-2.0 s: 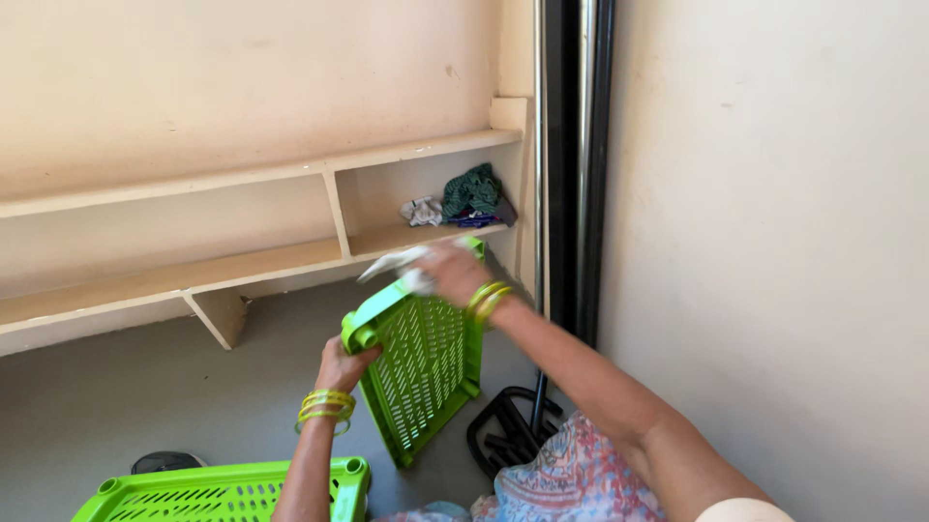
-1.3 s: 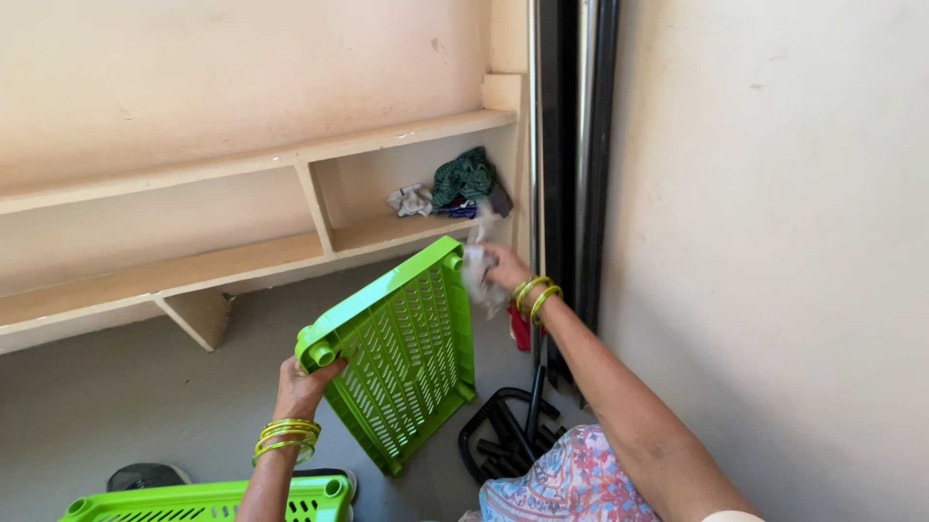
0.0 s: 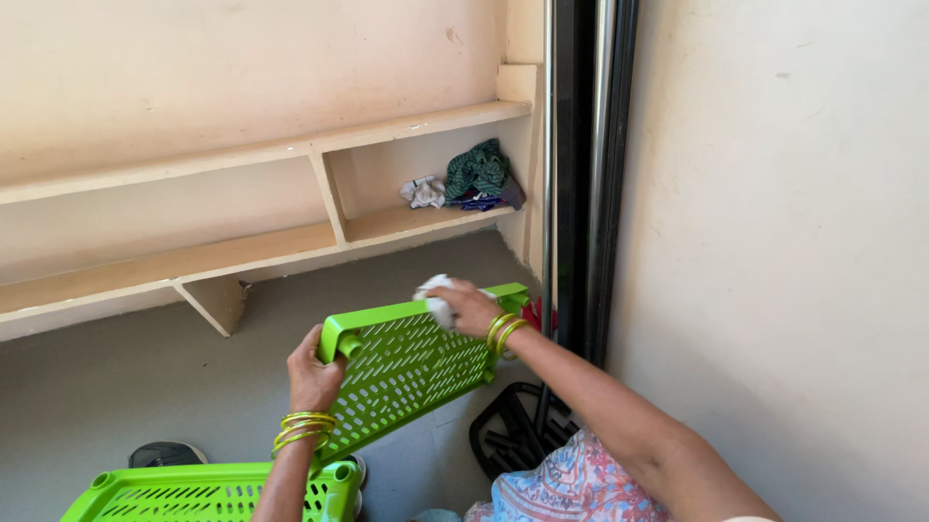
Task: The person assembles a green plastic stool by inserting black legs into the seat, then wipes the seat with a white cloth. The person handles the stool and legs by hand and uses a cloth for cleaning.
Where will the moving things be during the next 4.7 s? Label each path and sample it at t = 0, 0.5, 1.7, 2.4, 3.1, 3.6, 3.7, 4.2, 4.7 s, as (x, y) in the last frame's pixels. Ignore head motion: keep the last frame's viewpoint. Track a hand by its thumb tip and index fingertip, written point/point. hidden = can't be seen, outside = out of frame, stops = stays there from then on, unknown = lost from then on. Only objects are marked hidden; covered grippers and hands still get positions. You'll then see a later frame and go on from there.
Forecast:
green perforated plastic seat panel: (406, 370) (412, 369) (410, 365) (388, 364) (413, 383) (377, 362) (386, 343) (420, 274) (386, 268)
white cleaning cloth: (438, 297) (378, 315) (489, 305) (473, 257) (450, 271) (525, 222) (512, 226) (383, 333) (369, 347)
left hand: (342, 347)/(336, 328) (337, 351)/(334, 333) (328, 359)/(324, 332) (296, 397)/(240, 310) (385, 328)/(379, 325) (342, 324)/(338, 315) (347, 311)/(336, 306) (345, 289)/(351, 299) (313, 291)/(321, 303)
right hand: (446, 328)/(425, 299) (394, 334)/(368, 307) (492, 320)/(476, 296) (473, 276)/(458, 258) (443, 274)/(436, 266) (523, 228)/(535, 198) (509, 233)/(534, 194) (394, 367)/(372, 360) (384, 394)/(359, 375)

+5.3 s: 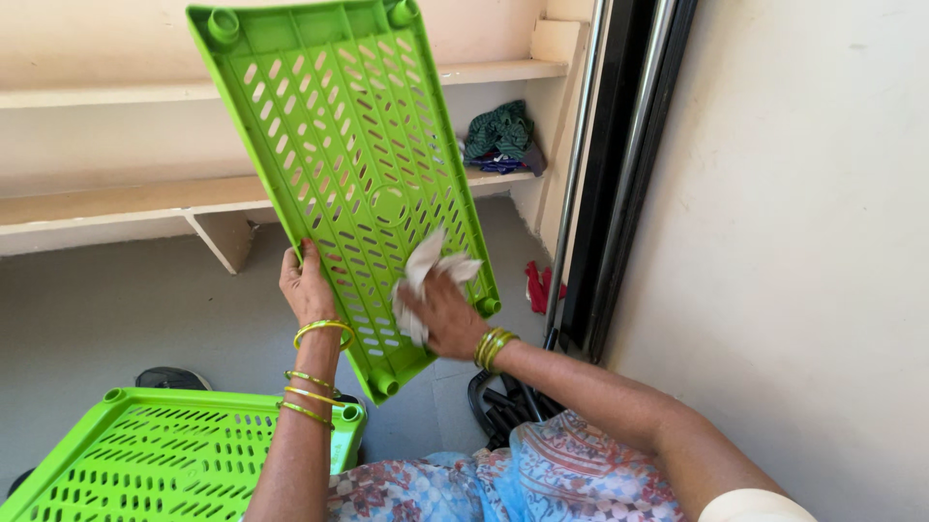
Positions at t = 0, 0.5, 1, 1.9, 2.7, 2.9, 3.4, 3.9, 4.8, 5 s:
green perforated plastic seat panel: (370, 200) (451, 257) (473, 280) (450, 269) (377, 219) (345, 207) (320, 197) (356, 206) (430, 295) (435, 288)
white cleaning cloth: (425, 281) (425, 195) (447, 185) (464, 172) (432, 200) (425, 239) (404, 306) (418, 253) (460, 297) (415, 310)
left hand: (306, 239)/(318, 249) (380, 263)/(390, 275) (412, 271)/(412, 283) (392, 267)/(386, 280) (309, 244)/(316, 259) (290, 241)/(298, 254) (260, 241)/(274, 254) (318, 255)/(326, 265) (382, 303)/(384, 315) (385, 302)/(385, 305)
right hand: (428, 325)/(399, 283) (400, 229)/(396, 202) (432, 213)/(431, 189) (459, 206)/(453, 169) (445, 230)/(427, 188) (442, 265)/(419, 226) (417, 351)/(394, 348) (428, 265)/(427, 242) (464, 280)/(464, 274) (413, 315)/(411, 299)

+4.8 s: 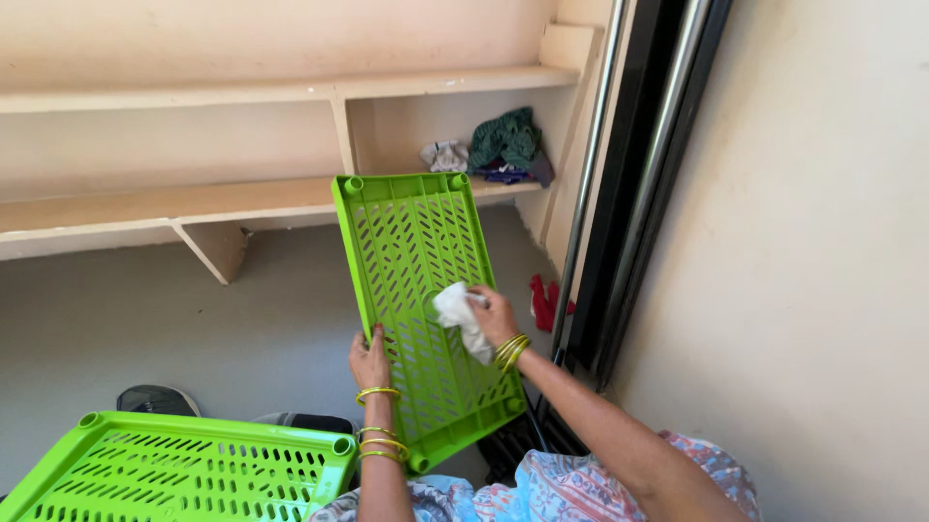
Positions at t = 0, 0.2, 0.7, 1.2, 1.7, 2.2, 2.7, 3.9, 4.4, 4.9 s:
green perforated plastic seat panel: (430, 313) (435, 305) (447, 324) (476, 336) (444, 302) (453, 309) (430, 324) (421, 334) stops
white cleaning cloth: (462, 316) (414, 332) (427, 276) (469, 241) (541, 245) (493, 262) (444, 227) (380, 256) (435, 247) (452, 249)
left hand: (379, 322)/(381, 334) (382, 321)/(382, 323) (395, 323)/(389, 319) (420, 334)/(413, 323) (405, 320)/(391, 301) (440, 267)/(424, 246) (386, 259)/(388, 234) (357, 276)/(343, 250) stops
right hand: (467, 298)/(467, 292) (411, 337)/(410, 320) (436, 283)/(431, 262) (464, 256)/(465, 233) (537, 217)/(539, 194) (496, 226)/(494, 211) (448, 209)/(447, 191) (375, 256)/(369, 228) (439, 235)/(439, 228) (456, 237)/(457, 230)

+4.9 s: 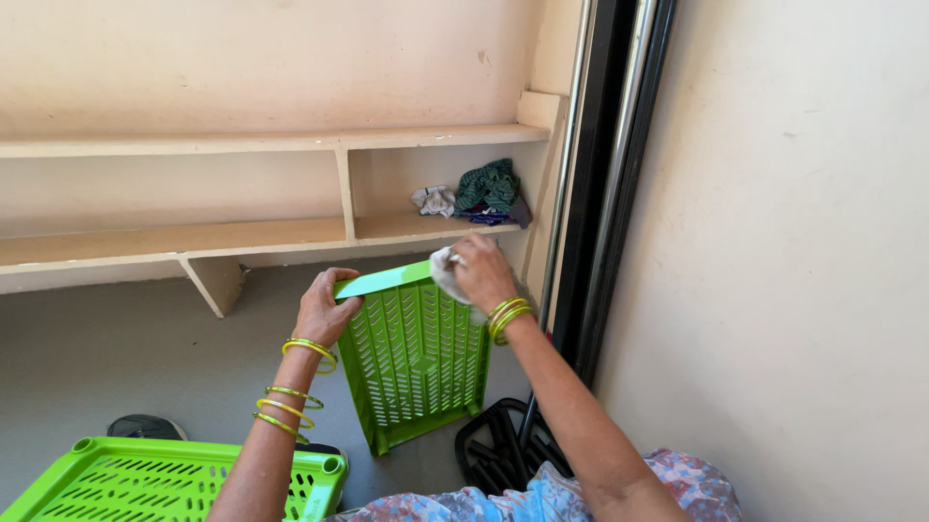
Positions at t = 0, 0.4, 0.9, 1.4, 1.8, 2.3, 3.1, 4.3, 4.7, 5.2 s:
green perforated plastic seat panel: (415, 352) (427, 348) (436, 345) (430, 349) (433, 343) (437, 335) (440, 321) stops
white cleaning cloth: (447, 273) (366, 284) (388, 289) (451, 271) (418, 269) (425, 273) (372, 387) (395, 417) (383, 443) (393, 427)
left hand: (357, 296)/(352, 275) (372, 305)/(353, 264) (389, 307)/(356, 255) (383, 306)/(352, 256) (381, 299)/(369, 269) (379, 292)/(372, 264) (379, 289)/(372, 263) (379, 286)/(372, 260) stops
right hand: (452, 262)/(452, 256) (374, 285)/(374, 277) (387, 284)/(379, 270) (458, 268)/(449, 259) (426, 286)/(406, 264) (441, 303)/(419, 280) (383, 380)/(387, 358) (401, 410)/(404, 396) (389, 423)/(390, 409) (395, 411)/(393, 394)

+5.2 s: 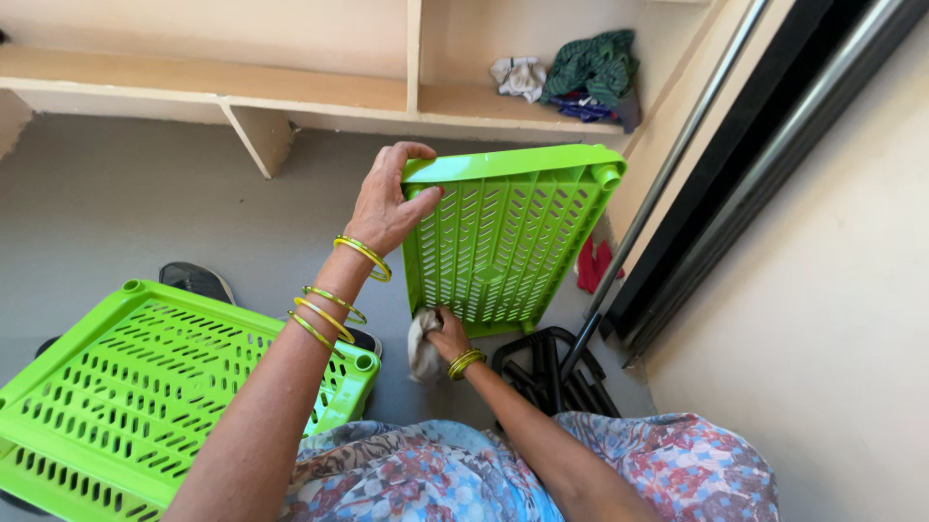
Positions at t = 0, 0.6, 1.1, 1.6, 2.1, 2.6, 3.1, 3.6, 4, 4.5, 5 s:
green perforated plastic seat panel: (499, 244) (500, 265) (501, 270) (493, 276) (487, 277) (485, 287) (476, 277) (458, 257) (442, 274) (435, 274) (424, 276)
white cleaning cloth: (422, 342) (416, 302) (407, 286) (461, 237) (460, 200) (567, 195) (553, 286) (510, 226) (440, 220) (508, 255) (451, 255)
left hand: (436, 191)/(426, 158) (425, 188)/(425, 170) (415, 183)/(428, 176) (417, 179)/(428, 170) (415, 183)/(415, 177) (415, 193)/(415, 186) (396, 189)/(402, 187) (410, 229)/(386, 178) (403, 227)/(386, 192) (372, 234)/(354, 203) (366, 238)/(349, 204)
right hand: (427, 327)/(427, 309) (431, 285)/(429, 265) (421, 253)/(426, 232) (464, 227)/(471, 202) (481, 219)/(465, 187) (592, 172)/(580, 157) (568, 246)/(568, 223) (500, 211)/(498, 186) (439, 223)/(425, 190) (514, 233)/(516, 207) (456, 243)/(460, 210)

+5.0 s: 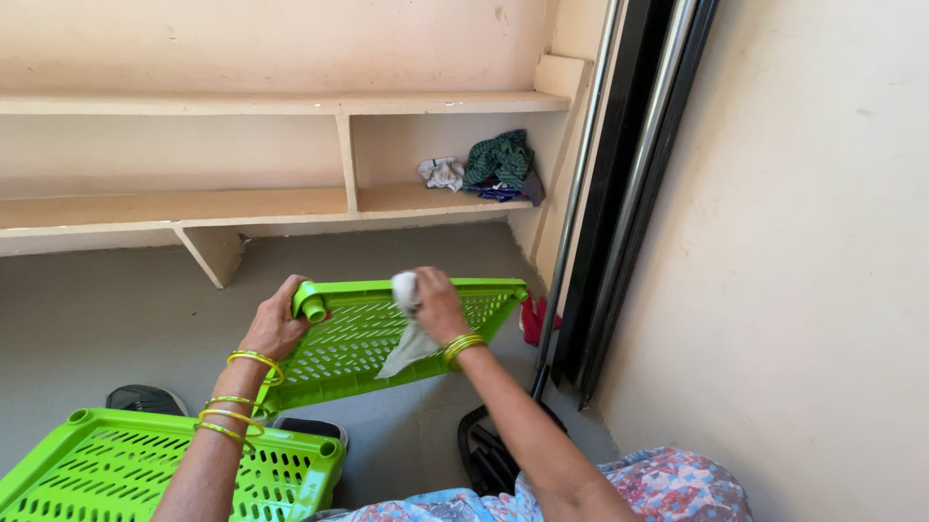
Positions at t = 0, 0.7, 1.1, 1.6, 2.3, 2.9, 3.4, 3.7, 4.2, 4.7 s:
green perforated plastic seat panel: (385, 341) (401, 334) (448, 312) (425, 331) (400, 331) (401, 335) (398, 333) (395, 339) (399, 331) (403, 333)
white cleaning cloth: (408, 319) (494, 292) (421, 280) (390, 273) (388, 273) (430, 220) (379, 251) (410, 232) (475, 241) (420, 238)
left hand: (328, 315)/(309, 288) (263, 355)/(254, 304) (402, 322)/(394, 289) (391, 313)/(384, 295) (362, 268)/(343, 255) (371, 274)/(353, 257) (361, 276)/(342, 264) (362, 277)/(346, 264) (357, 277)/(339, 270) (373, 273)/(355, 262)
right hand: (410, 308)/(410, 279) (493, 273)/(482, 262) (422, 268)/(428, 264) (412, 245)/(384, 232) (408, 247)/(402, 216) (456, 177)/(456, 161) (395, 268)/(385, 243) (409, 227)/(416, 209) (469, 227)/(474, 219) (410, 270)/(399, 250)

